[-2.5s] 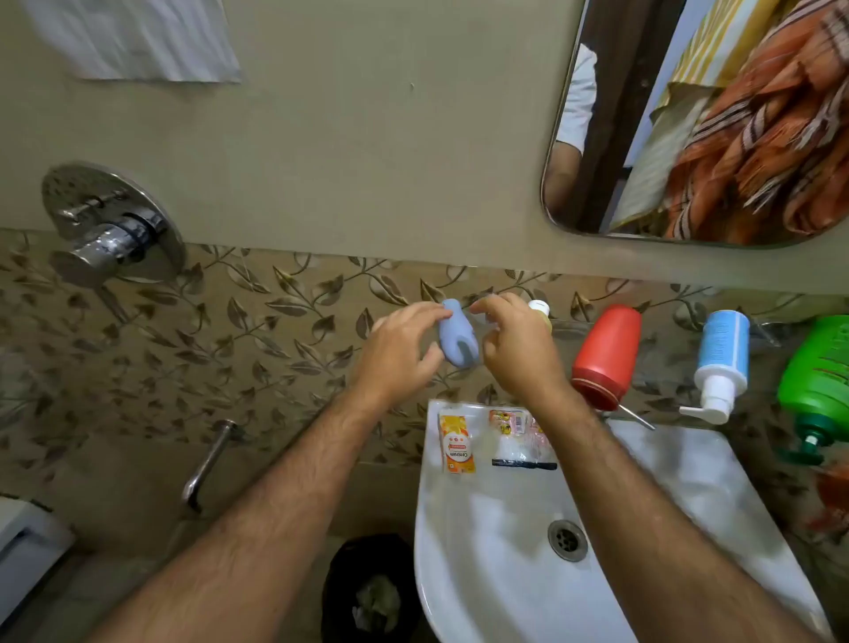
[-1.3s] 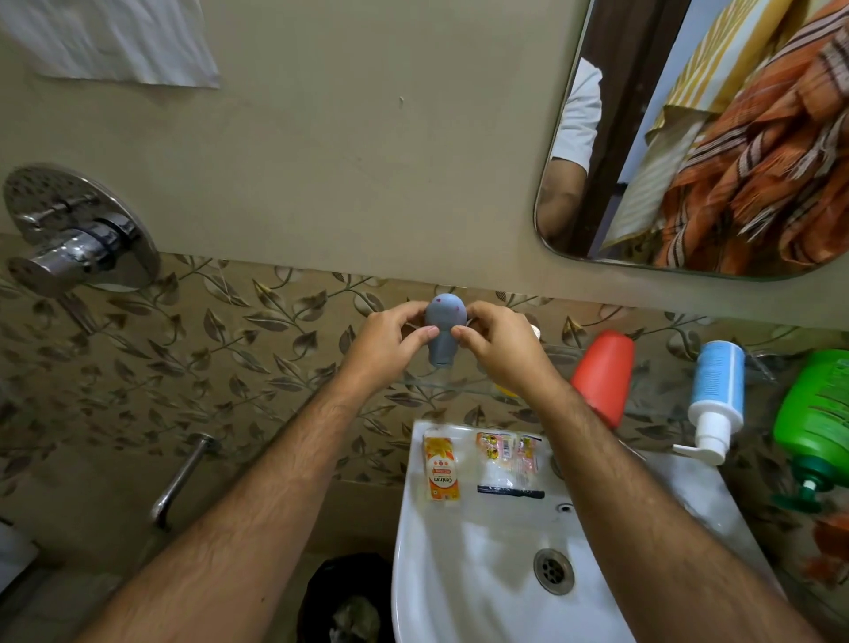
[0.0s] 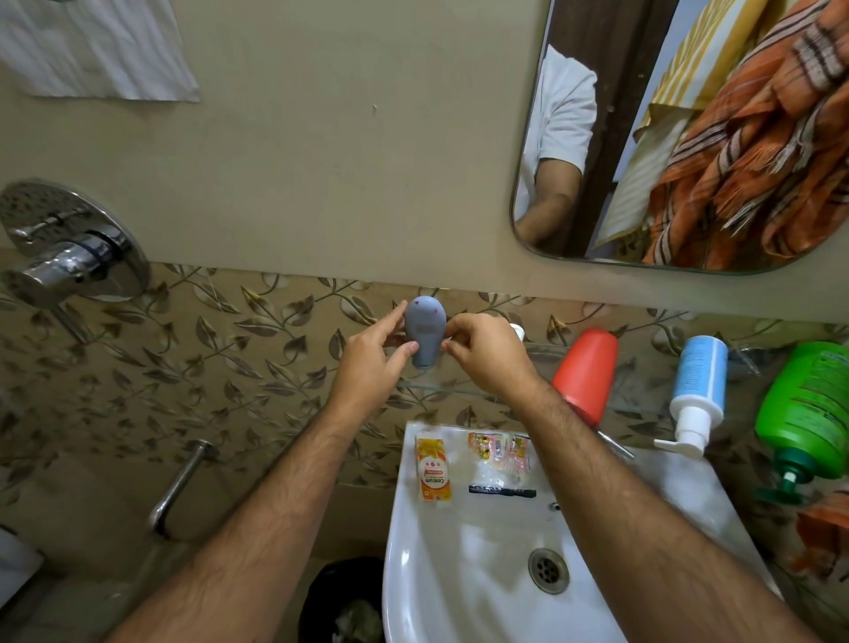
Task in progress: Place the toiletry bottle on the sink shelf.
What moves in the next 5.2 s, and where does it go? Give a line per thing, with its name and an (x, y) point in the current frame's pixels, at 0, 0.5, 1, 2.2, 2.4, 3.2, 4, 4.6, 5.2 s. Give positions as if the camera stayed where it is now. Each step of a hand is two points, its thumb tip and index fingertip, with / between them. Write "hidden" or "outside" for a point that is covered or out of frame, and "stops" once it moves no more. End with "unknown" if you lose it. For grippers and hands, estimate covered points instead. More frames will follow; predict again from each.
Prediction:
small yellow squeeze bottle: (516, 335) (501, 365) (502, 359) (515, 334) stops
red shampoo bottle: (585, 377) (585, 377) (585, 377) (585, 377) (585, 377) (585, 385) (635, 332) (632, 321) (626, 320)
left hand: (410, 344)/(401, 299) (472, 373)/(486, 341) (490, 381)/(488, 343) (501, 345)/(497, 313) (499, 345)/(491, 305) (534, 390)/(562, 358) (616, 332)/(606, 302) (610, 317)/(601, 290) (611, 332)/(591, 280)
right hand: (446, 339)/(440, 333) (533, 345)/(506, 330) (511, 382)/(509, 337) (530, 323)/(526, 339) (534, 324)/(527, 338) (600, 411)/(592, 358) (627, 346)/(617, 327) (635, 321)/(628, 304) (636, 326)/(626, 303)

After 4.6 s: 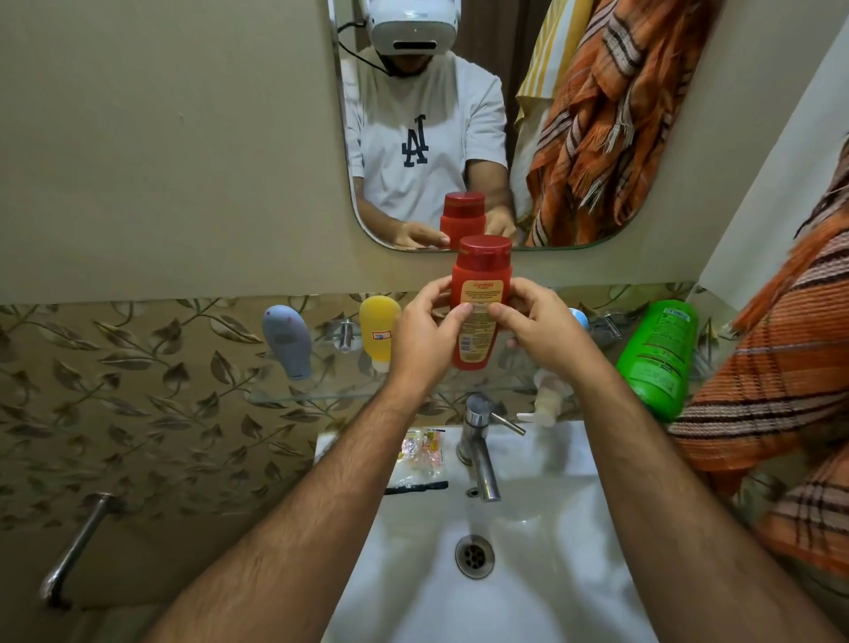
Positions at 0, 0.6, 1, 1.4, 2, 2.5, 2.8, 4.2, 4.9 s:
blue and white pump bottle: (577, 321) (577, 321) (577, 321) (559, 357) (567, 325) (569, 310) stops
green pump bottle: (658, 358) (658, 358) (658, 358) (658, 358) (658, 358) (658, 358) (658, 358) (673, 352) (694, 287)
left hand: (465, 302)/(457, 277) (468, 317)/(444, 269) (498, 367)/(521, 349) (536, 382)/(540, 362) (551, 357)/(552, 293) (551, 347)/(540, 303) (555, 347)/(540, 305) (629, 364)/(653, 333) (651, 343)/(638, 283)
right hand: (489, 304)/(482, 288) (493, 308)/(484, 287) (567, 330)/(536, 310) (568, 394)/(553, 337) (565, 333)/(559, 307) (574, 317)/(569, 298) (576, 321)/(566, 297) (689, 387)/(684, 332) unknown

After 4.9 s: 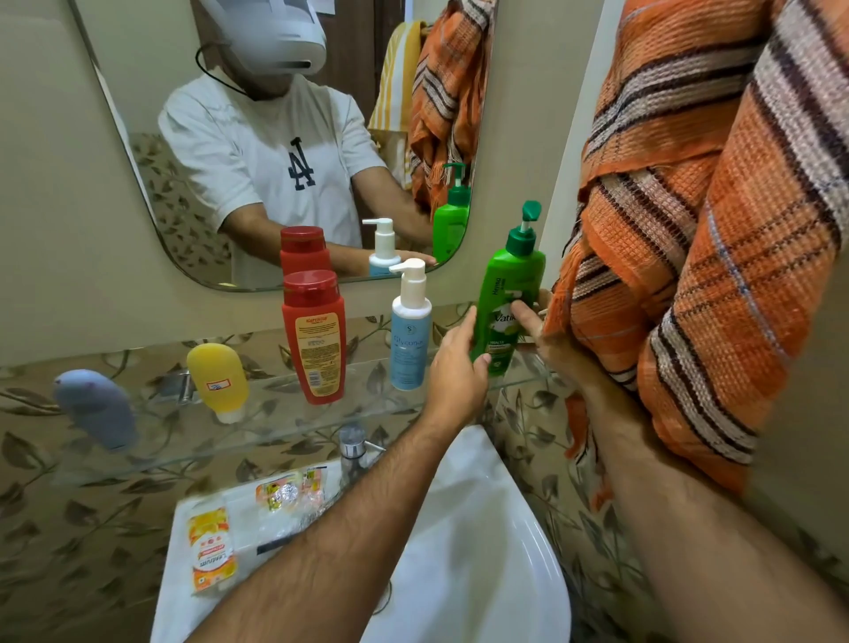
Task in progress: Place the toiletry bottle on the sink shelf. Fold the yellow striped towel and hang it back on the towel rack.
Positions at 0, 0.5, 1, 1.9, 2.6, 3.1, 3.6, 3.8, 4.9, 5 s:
left hand: (484, 355)/(469, 302) (484, 354)/(463, 298) (493, 367)/(469, 312) (477, 543)/(455, 461) outside outside unknown

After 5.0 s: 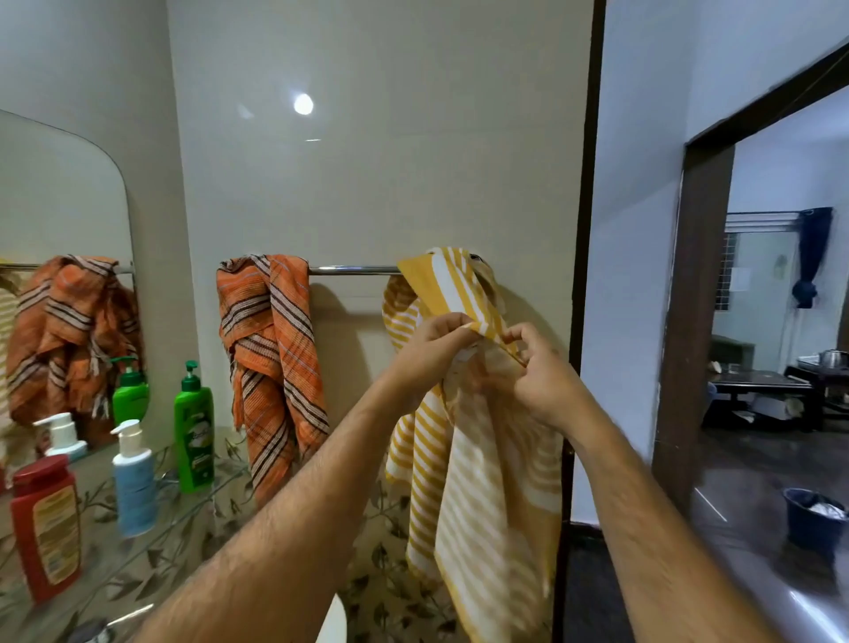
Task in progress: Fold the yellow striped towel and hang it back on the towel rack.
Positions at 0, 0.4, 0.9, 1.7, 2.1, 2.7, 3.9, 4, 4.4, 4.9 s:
yellow and white striped towel: (478, 437) (504, 496) (496, 561) (556, 509) (539, 505) (468, 551) (415, 573) (416, 572) (396, 594) outside
left hand: (480, 330)/(486, 341) (509, 325)/(510, 341) (488, 331)/(486, 344) (477, 349)/(482, 357) (428, 408)/(416, 429) (381, 448)/(383, 466) (353, 532)/(351, 532) (357, 531)/(350, 530) (300, 583)/(319, 578) outside
right hand: (467, 375)/(490, 347) (512, 331)/(504, 340) (470, 373)/(472, 371) (471, 373)/(469, 359) (456, 363)/(463, 365) (400, 420)/(404, 424) (362, 542)/(343, 535) (365, 541)/(345, 533) (324, 519)/(309, 500) (298, 550)/(306, 537)

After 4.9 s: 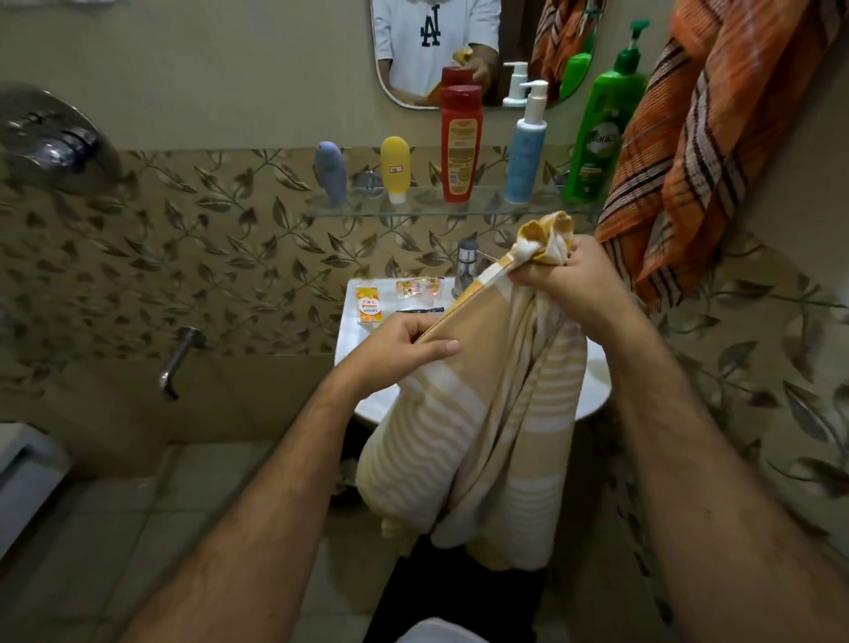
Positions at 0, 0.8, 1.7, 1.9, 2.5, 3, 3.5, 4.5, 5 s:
yellow and white striped towel: (484, 404) (431, 410) (469, 418) (493, 421) (509, 408) (481, 435) (453, 453) (371, 492) (366, 485)
left hand: (457, 346)/(447, 356) (398, 328)/(377, 344) (471, 321)/(444, 323) (464, 331)/(451, 324) (368, 215)/(370, 232) (365, 246)/(355, 259) (426, 329)/(426, 333) (254, 311)/(241, 337) (237, 297)/(241, 316)
right hand: (505, 272)/(502, 259) (479, 282)/(478, 271) (462, 323)/(456, 246) (477, 318)/(480, 304) (546, 293)/(542, 278) (520, 299)/(511, 301) (467, 330)/(467, 307) (430, 376)/(449, 392) (458, 373)/(463, 407)

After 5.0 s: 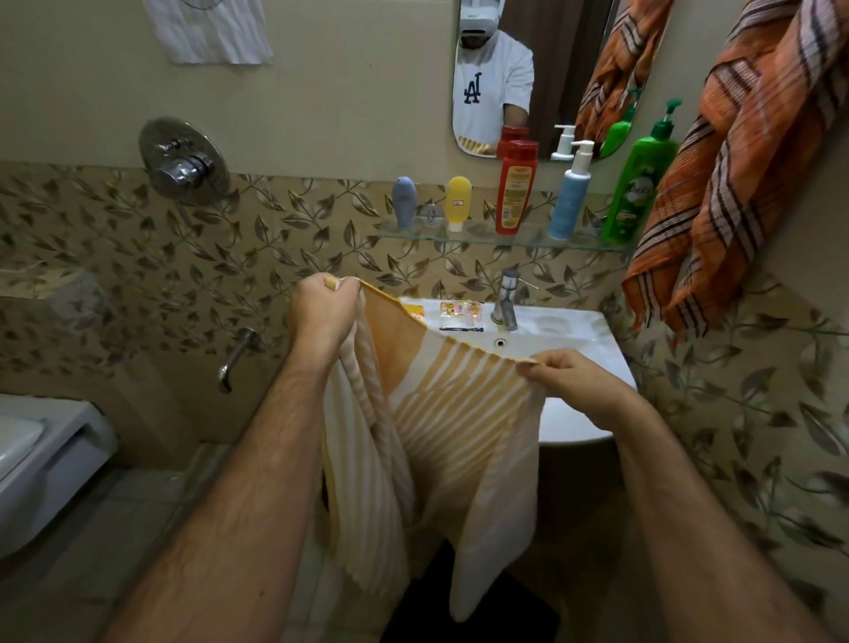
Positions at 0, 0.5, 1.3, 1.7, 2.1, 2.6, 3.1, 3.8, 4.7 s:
yellow and white striped towel: (435, 444) (450, 476) (442, 456) (464, 452) (478, 479) (484, 478) (457, 477) (469, 472) (455, 453)
left hand: (349, 283)/(352, 297) (447, 337)/(452, 311) (376, 310)/(377, 327) (456, 331)/(457, 289) (463, 323)/(455, 329) (407, 328)/(405, 335) (494, 349)/(505, 347) (457, 312)/(453, 317) (460, 288)/(458, 279)
right hand: (516, 362)/(517, 391) (454, 323)/(448, 344) (519, 371)/(535, 373) (492, 330)/(510, 329) (483, 342)/(509, 350) (541, 383)/(562, 367) (489, 334)/(494, 325) (538, 338)/(508, 334) (484, 294)/(472, 289)

